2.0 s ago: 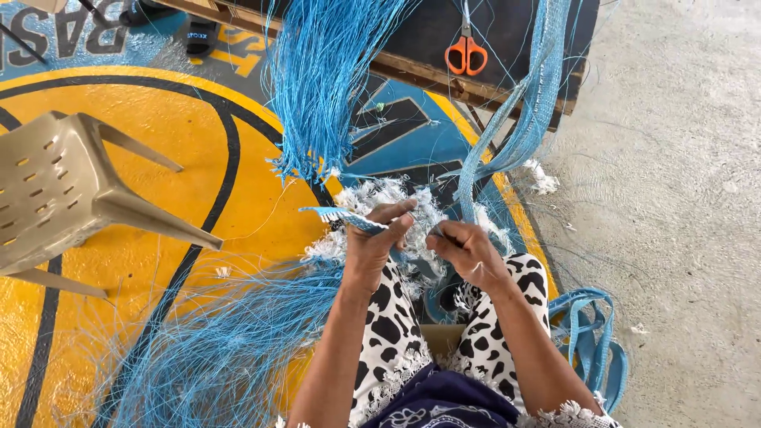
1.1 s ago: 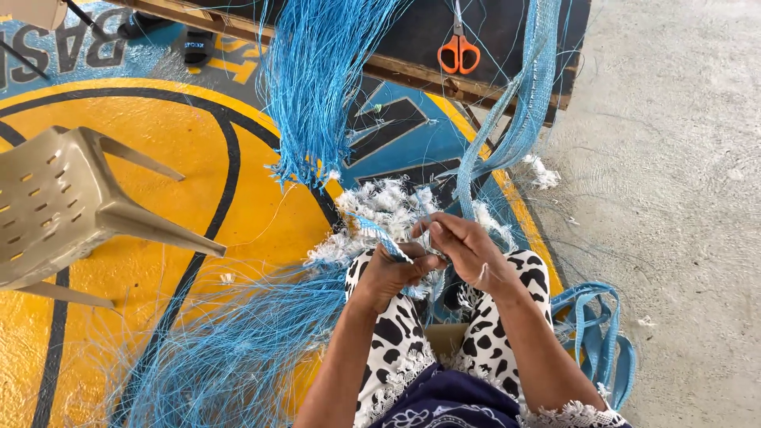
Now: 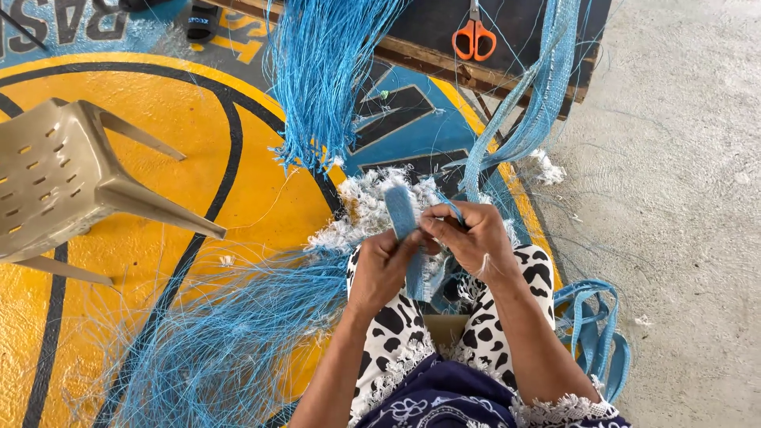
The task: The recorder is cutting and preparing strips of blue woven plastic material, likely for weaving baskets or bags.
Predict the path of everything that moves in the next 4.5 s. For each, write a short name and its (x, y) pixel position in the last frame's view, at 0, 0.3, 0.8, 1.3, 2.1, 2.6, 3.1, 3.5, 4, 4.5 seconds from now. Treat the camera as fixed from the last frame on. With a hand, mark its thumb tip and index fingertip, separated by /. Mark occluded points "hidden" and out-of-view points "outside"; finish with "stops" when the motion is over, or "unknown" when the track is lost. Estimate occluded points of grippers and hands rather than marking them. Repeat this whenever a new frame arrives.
blue woven strip with white frayed edge: (410, 241) (417, 243) (392, 232) (412, 243) (401, 335) (388, 375) (393, 323) (392, 328) (402, 313) (424, 312)
small bunch of blue plastic strands: (449, 207) (452, 211) (473, 195) (447, 216) (469, 211) (426, 243) (397, 253) (380, 255) (383, 256) (406, 256)
left hand: (422, 238)/(429, 248) (426, 240)/(430, 253) (400, 228)/(414, 232) (420, 238)/(429, 247) (367, 319)/(385, 313) (289, 398)/(284, 406) (390, 259)/(394, 253) (400, 273)/(399, 273) (397, 267)/(406, 277) (416, 309)/(391, 248)
right hand: (426, 223)/(424, 218) (426, 224)/(425, 219) (452, 200)/(442, 211) (421, 229)/(420, 221) (449, 215)/(440, 230) (415, 230)/(418, 237) (395, 273)/(403, 290) (387, 285)/(394, 299) (396, 267)/(381, 240) (407, 273)/(412, 284)

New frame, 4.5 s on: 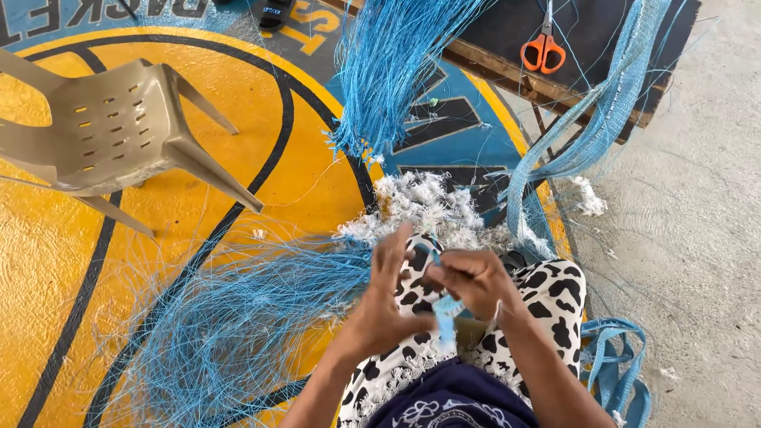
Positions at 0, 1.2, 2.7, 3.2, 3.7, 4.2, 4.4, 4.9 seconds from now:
blue woven strip with white frayed edge: (445, 314) (385, 289) (393, 281) stops
small bunch of blue plastic strands: (435, 257) (442, 188) (546, 243) (505, 202) (483, 216) (497, 255) (494, 217) (504, 226)
left hand: (441, 306)/(425, 244) (453, 257)/(472, 251) (506, 235)/(506, 243) (493, 219)/(497, 218) (478, 225)/(467, 252) (496, 274)/(498, 279) (485, 246)/(491, 250) (501, 240)/(499, 237)
right hand: (434, 272)/(436, 285) (454, 217)/(439, 239) (570, 259)/(569, 249) (526, 238)/(513, 240) (496, 253)/(489, 251) (514, 260)/(509, 261) (501, 221)/(497, 212) (508, 228)/(515, 216)

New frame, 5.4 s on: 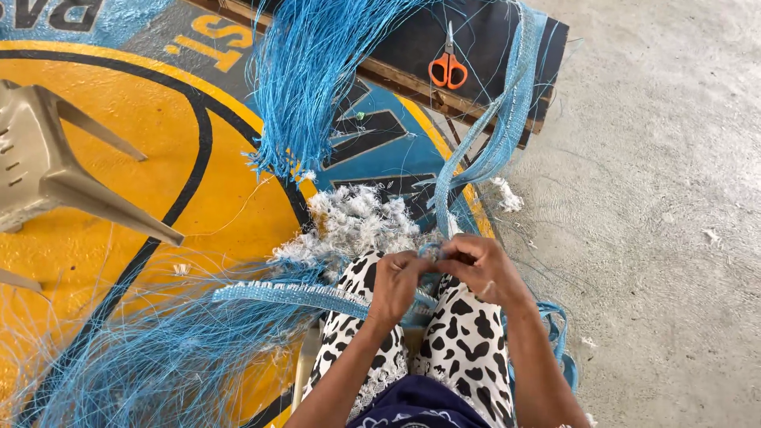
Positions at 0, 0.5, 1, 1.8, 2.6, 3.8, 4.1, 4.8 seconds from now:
blue woven strip with white frayed edge: (327, 298) (327, 298) (327, 298) (327, 298) (359, 279) (571, 186) (607, 184) (514, 204)
small bunch of blue plastic strands: (430, 253) (458, 254) (459, 252) (393, 234) (235, 195) (254, 218) hidden hidden
left hand: (429, 260)/(429, 277) (442, 274)/(449, 272) (430, 272)/(431, 281) (378, 255)/(384, 276) (234, 194)/(241, 203) (166, 199)/(184, 207) unknown
right hand: (441, 265)/(443, 261) (466, 245)/(469, 242) (475, 231)/(477, 240) (446, 270)/(442, 242) (411, 278)/(409, 263) (565, 189)/(544, 202) (583, 178)/(560, 194) (522, 167)/(525, 175)

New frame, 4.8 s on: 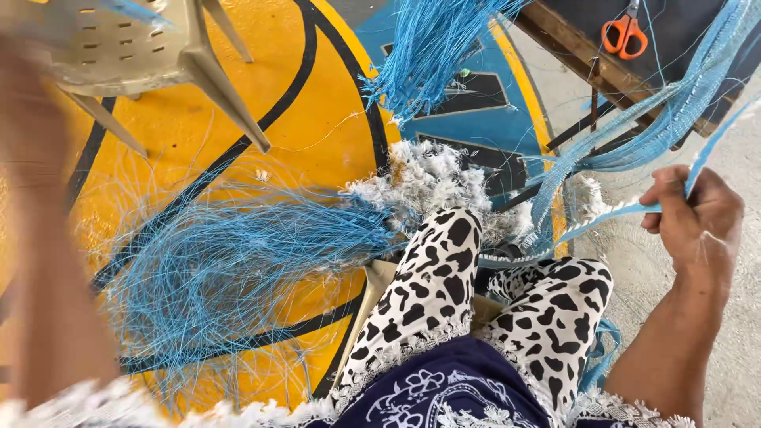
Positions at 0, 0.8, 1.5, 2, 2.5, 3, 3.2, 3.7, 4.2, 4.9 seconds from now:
blue woven strip with white frayed edge: (660, 204) (625, 182) (569, 180) (500, 165) (491, 181) (497, 244) (517, 242) (499, 238) (504, 245) (629, 272)
right hand: (661, 169)/(658, 179) (558, 215)/(543, 216) (508, 232)/(500, 233) (509, 256)/(511, 250) (633, 252)/(643, 248) (490, 255)/(498, 247) (498, 232)/(504, 212) (600, 201)/(557, 207) outside (573, 237)/(568, 222)

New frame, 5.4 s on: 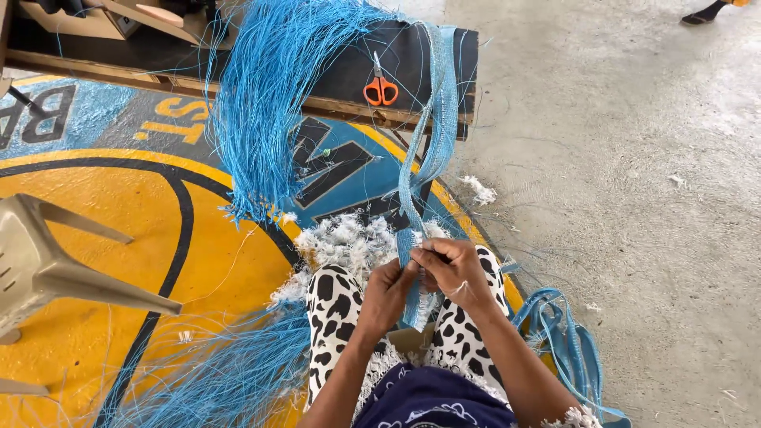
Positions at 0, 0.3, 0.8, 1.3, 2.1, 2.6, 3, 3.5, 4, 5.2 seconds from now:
blue woven strip with white frayed edge: (409, 276) (401, 274) (413, 273) (416, 285) (368, 259) (402, 271) (395, 267) (393, 267) (368, 262) (397, 266)
thin wisp of blue plastic strands: hidden hidden hidden hidden (600, 184) (496, 255) (433, 236) (463, 218) (626, 222) (455, 223)
left hand: (416, 264)/(417, 285) (403, 257)/(417, 269) (417, 262)/(420, 275) (424, 270)/(430, 276) (365, 243)/(373, 241) (404, 256)/(406, 260) (396, 255)/(392, 270) (381, 249)/(387, 252) (360, 249)/(370, 249) (390, 254)/(399, 255)
right hand: (415, 254)/(412, 261) (424, 245)/(417, 249) (427, 248)/(421, 248) (434, 248)/(430, 255) (562, 172)/(550, 184) (404, 246)/(405, 241) (414, 237)/(406, 247) (443, 225)/(435, 246) (539, 206)/(543, 204) (434, 238)/(426, 246)

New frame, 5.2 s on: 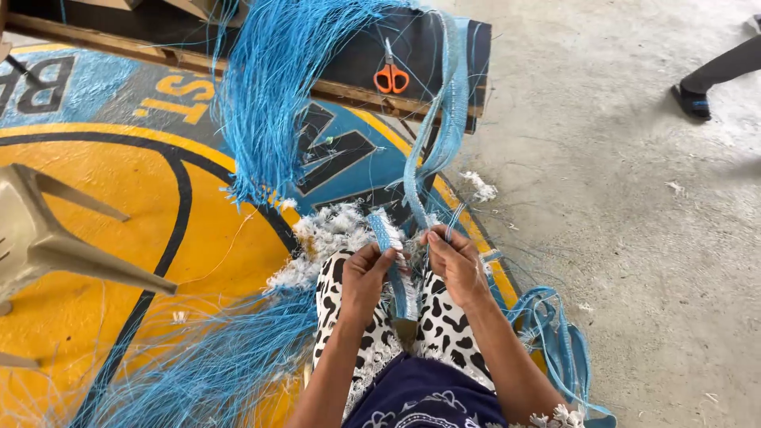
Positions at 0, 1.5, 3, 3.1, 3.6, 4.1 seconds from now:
blue woven strip with white frayed edge: (395, 262) (377, 266) (390, 252) (388, 251) (369, 248) (378, 251)
thin wisp of blue plastic strands: (454, 221) (414, 255) (429, 224) (429, 224) (487, 190) (426, 229)
left hand: (388, 249)/(397, 251) (383, 251)/(383, 235) (382, 238)/(386, 242) (378, 237)/(383, 243) (361, 235)/(367, 239) (367, 233)/(372, 239)
right hand: (433, 235)/(425, 243) (412, 254)/(412, 265) (398, 229)/(398, 233) (399, 227)/(396, 231) (466, 196)/(460, 225) (395, 252)/(400, 239)

